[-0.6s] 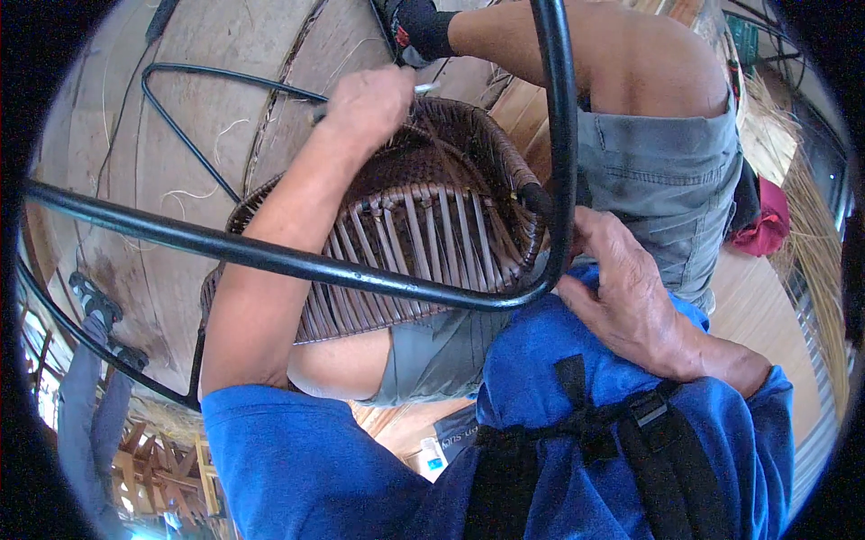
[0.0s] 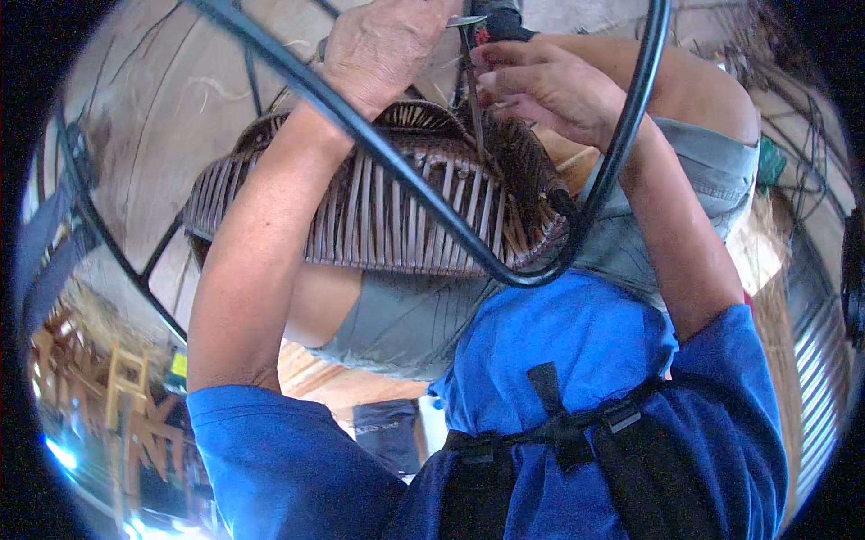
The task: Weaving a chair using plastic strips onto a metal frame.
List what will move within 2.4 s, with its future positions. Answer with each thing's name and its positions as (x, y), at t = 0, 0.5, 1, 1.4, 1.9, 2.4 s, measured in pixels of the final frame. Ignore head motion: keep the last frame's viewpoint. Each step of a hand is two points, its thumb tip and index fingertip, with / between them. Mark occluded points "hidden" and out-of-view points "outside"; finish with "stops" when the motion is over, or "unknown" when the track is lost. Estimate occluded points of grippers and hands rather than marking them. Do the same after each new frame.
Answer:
black metal chair frame with brown weaving: (392, 209) (400, 153) (367, 140) (347, 148) (354, 133) (338, 71)
small silver metal tool: (465, 22) (304, 155) (479, 227) (477, 204) (470, 201) hidden
left hand: (436, 20)/(434, 13) (309, 174)/(305, 166) (493, 239)/(474, 218) (509, 208)/(462, 187) (507, 201)/(469, 184) (453, 240)/(416, 219)
right hand: (484, 73)/(471, 61) (447, 101)/(454, 105) (437, 68)/(439, 79) (425, 40)/(410, 54) (427, 56)/(406, 58) (438, 46)/(410, 27)

